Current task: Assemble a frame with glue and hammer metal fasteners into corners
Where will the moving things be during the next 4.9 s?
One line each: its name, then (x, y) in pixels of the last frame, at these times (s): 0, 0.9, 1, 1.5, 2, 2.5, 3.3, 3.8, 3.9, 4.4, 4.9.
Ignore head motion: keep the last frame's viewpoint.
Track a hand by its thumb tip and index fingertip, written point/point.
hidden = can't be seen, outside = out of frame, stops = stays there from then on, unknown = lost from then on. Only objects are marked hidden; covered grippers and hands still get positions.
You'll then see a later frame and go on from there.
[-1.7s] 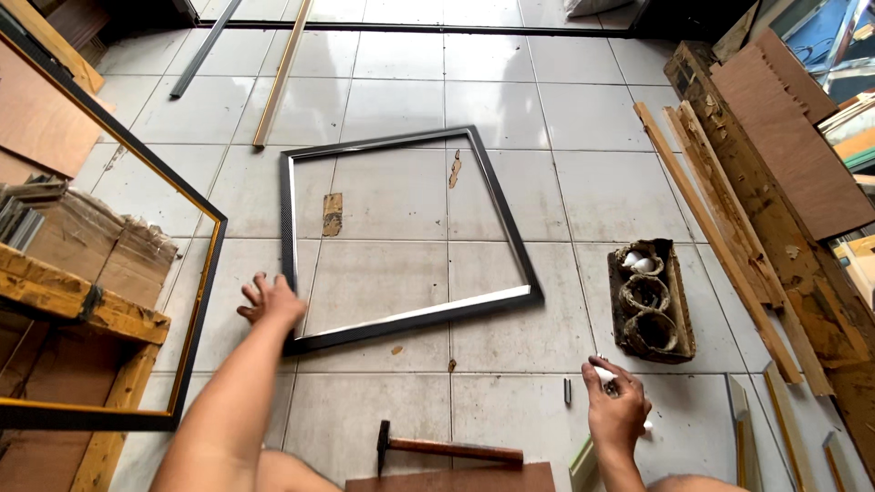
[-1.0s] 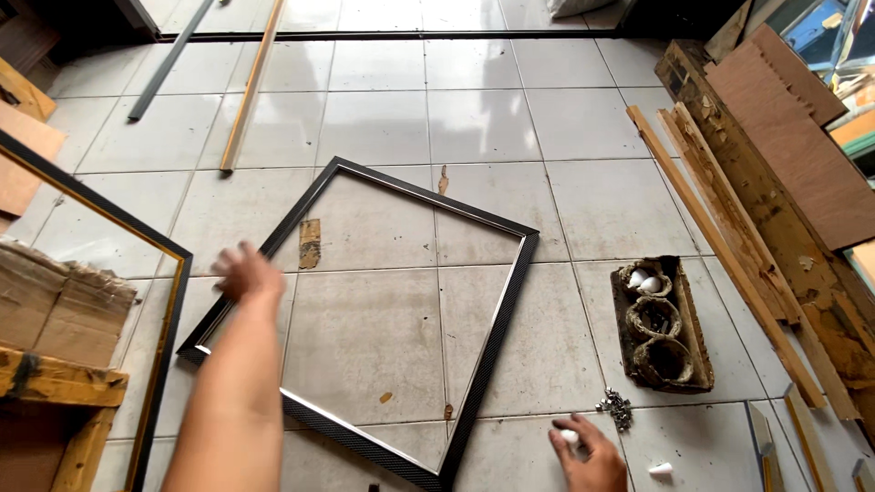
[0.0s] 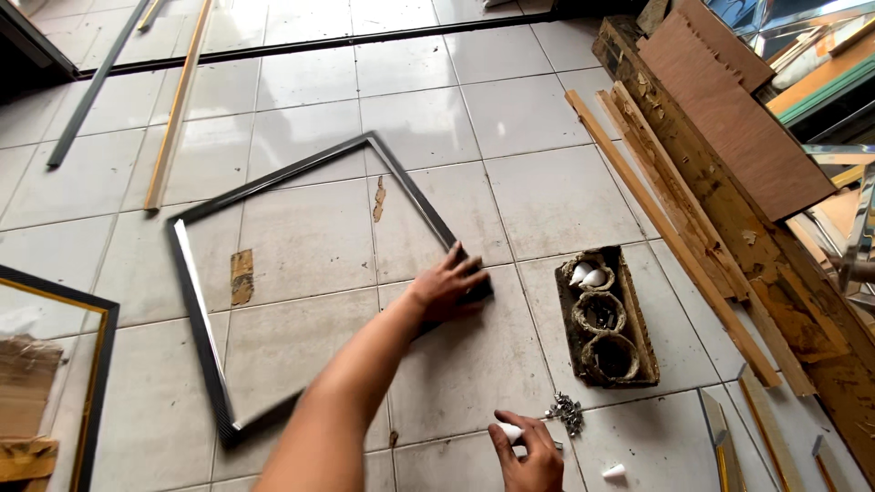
black picture frame with silver trim: (321, 273) (311, 312) (315, 309) stops
small white glue bottle: (510, 433) (464, 461) (466, 455) (458, 464) (456, 466) (465, 455) (457, 468) (433, 484) stops
left hand: (481, 309)/(489, 272) (395, 489)/(391, 436) (411, 488)/(400, 432) (408, 471)/(408, 435) (409, 470)/(402, 441) (409, 483)/(424, 447) (411, 482)/(424, 453) stops
right hand: (492, 425)/(497, 415) (439, 472)/(444, 473) (420, 463)/(430, 470) (409, 467)/(417, 485) (402, 466)/(413, 486) (417, 471)/(428, 467) (442, 465)/(453, 458) (425, 487)/(438, 479) stops

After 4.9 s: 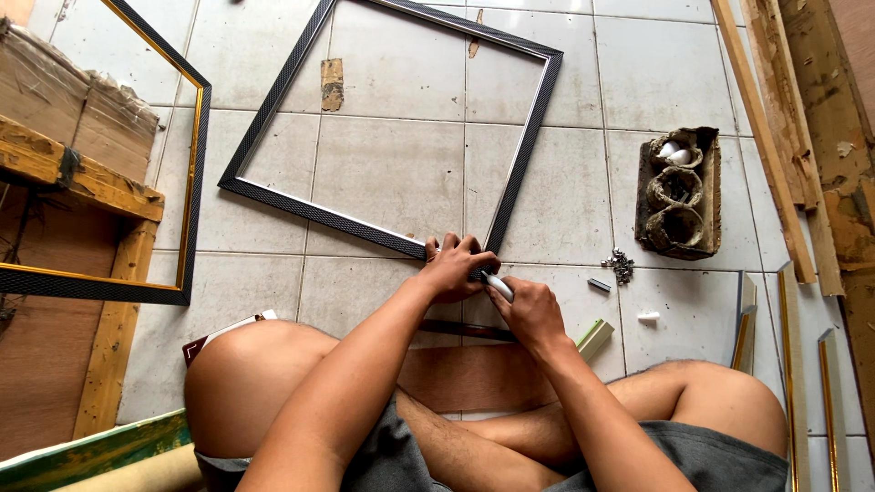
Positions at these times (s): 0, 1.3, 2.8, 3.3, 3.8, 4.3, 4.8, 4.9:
small white glue bottle: (499, 286) (563, 229) stops
left hand: (481, 288)/(492, 270) (481, 286)/(492, 268) (486, 281)/(496, 267) (484, 281)/(494, 268) (492, 286)/(496, 264) (461, 220)/(441, 193) (390, 212)/(346, 231) (392, 208)/(346, 228)
right hand: (493, 289)/(499, 291) (554, 232)/(564, 224) (492, 304)/(483, 275) (485, 300)/(481, 272) (496, 297)/(495, 286) (519, 286)/(509, 292) (510, 294)/(503, 284) (511, 293)/(505, 284)

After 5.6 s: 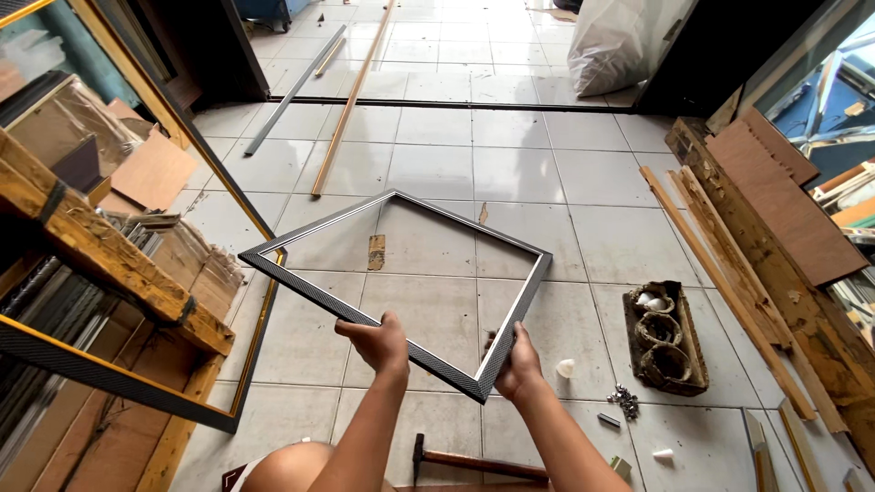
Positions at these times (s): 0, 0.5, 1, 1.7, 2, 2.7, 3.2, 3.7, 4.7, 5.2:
black picture frame with silver trim: (410, 277) (480, 202) (624, 191) (484, 299) (464, 285) (486, 300) (494, 308) (495, 314) stops
small white glue bottle: (565, 369) (565, 369) (565, 369) (565, 369) (568, 366) (506, 356) (502, 360) (500, 361) (498, 355) (509, 359)
left hand: (383, 325)/(338, 318) (400, 293)/(372, 272) (519, 392)/(474, 268) (489, 380)/(490, 322) (470, 374)/(474, 319) (474, 381)/(486, 327) (479, 382)/(490, 332) (489, 378)/(491, 332) (480, 380)/(491, 330) (479, 380)/(490, 328)
right hand: (516, 322)/(494, 332) (550, 307)/(543, 309) (559, 355)/(572, 351) (595, 385)/(589, 351) (558, 366)/(560, 359) (498, 368)/(502, 355) (498, 372)/(497, 363) (498, 371)/(498, 364) (498, 366)/(502, 364) (501, 369)/(505, 362)

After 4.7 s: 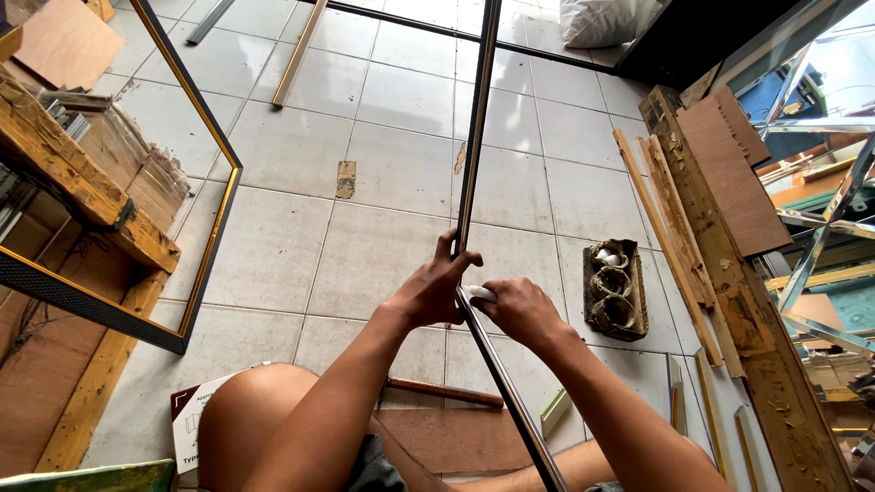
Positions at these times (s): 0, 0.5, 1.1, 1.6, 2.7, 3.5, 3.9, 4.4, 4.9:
black picture frame with silver trim: (483, 253) (481, 253) (467, 245) (485, 233) (478, 102) (418, 163) (395, 185) stops
small white glue bottle: (480, 292) (489, 297) (514, 352) (521, 354) (521, 354) (494, 348) (461, 341) stops
left hand: (460, 315)/(477, 267) (459, 315)/(477, 265) (450, 316)/(469, 261) (456, 317)/(473, 258) (372, 181)/(404, 225) (356, 196)/(393, 227) (335, 214)/(375, 237) stops
right hand: (480, 303)/(482, 301) (482, 305)/(484, 300) (506, 361)/(514, 340) (522, 389)/(509, 373) (541, 386)/(556, 361) (476, 349)/(481, 348) (445, 343)/(453, 341) stops

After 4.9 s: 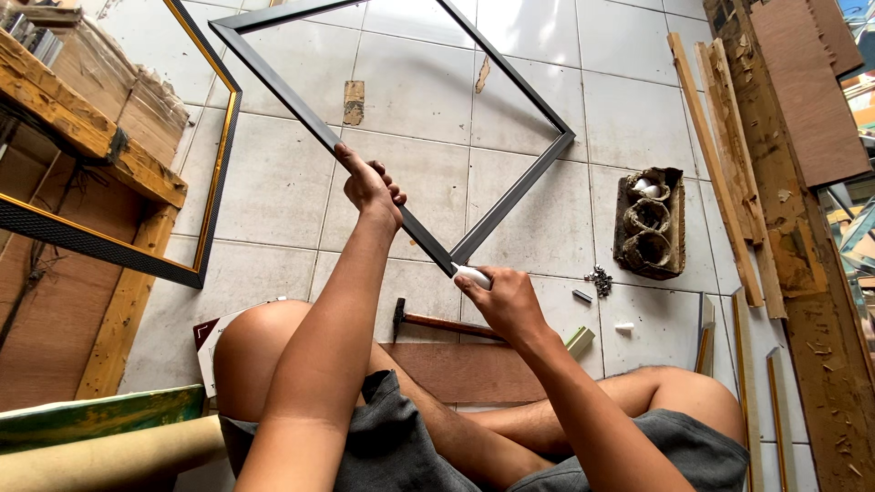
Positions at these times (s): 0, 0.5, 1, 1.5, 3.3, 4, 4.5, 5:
black picture frame with silver trim: (401, 109) (401, 108) (415, 117) (424, 132) outside outside (424, 126) (420, 123)
small white glue bottle: (473, 276) (474, 284) (549, 291) stops
left hand: (337, 144)/(382, 168) (338, 145)/(382, 168) (340, 155)/(382, 175) (333, 158)/(374, 182) (258, 87)/(335, 156) (376, 113)/(418, 117) (394, 209)/(421, 209) (387, 187)/(405, 202)
right hand: (458, 278)/(466, 278) (461, 288)/(469, 289) (542, 290)/(550, 284) (595, 302)/(614, 274) outside (804, 50)/(742, 87) (532, 208)/(512, 210) (607, 280)/(606, 267)

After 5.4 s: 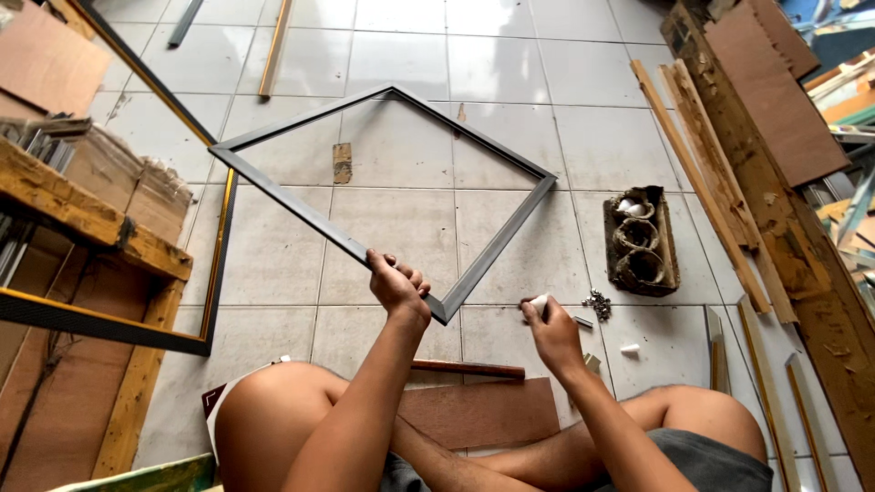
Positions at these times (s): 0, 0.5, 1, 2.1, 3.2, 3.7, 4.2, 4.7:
small white glue bottle: (537, 305) (468, 323) (462, 320) (462, 328) (557, 329) (544, 332) stops
right hand: (524, 306)/(523, 308) (452, 326)/(465, 318) (450, 324)/(462, 320) (455, 334)/(463, 334) (549, 335)/(555, 320) (575, 332)/(599, 318) (411, 405)/(408, 343) (408, 390)/(409, 323)

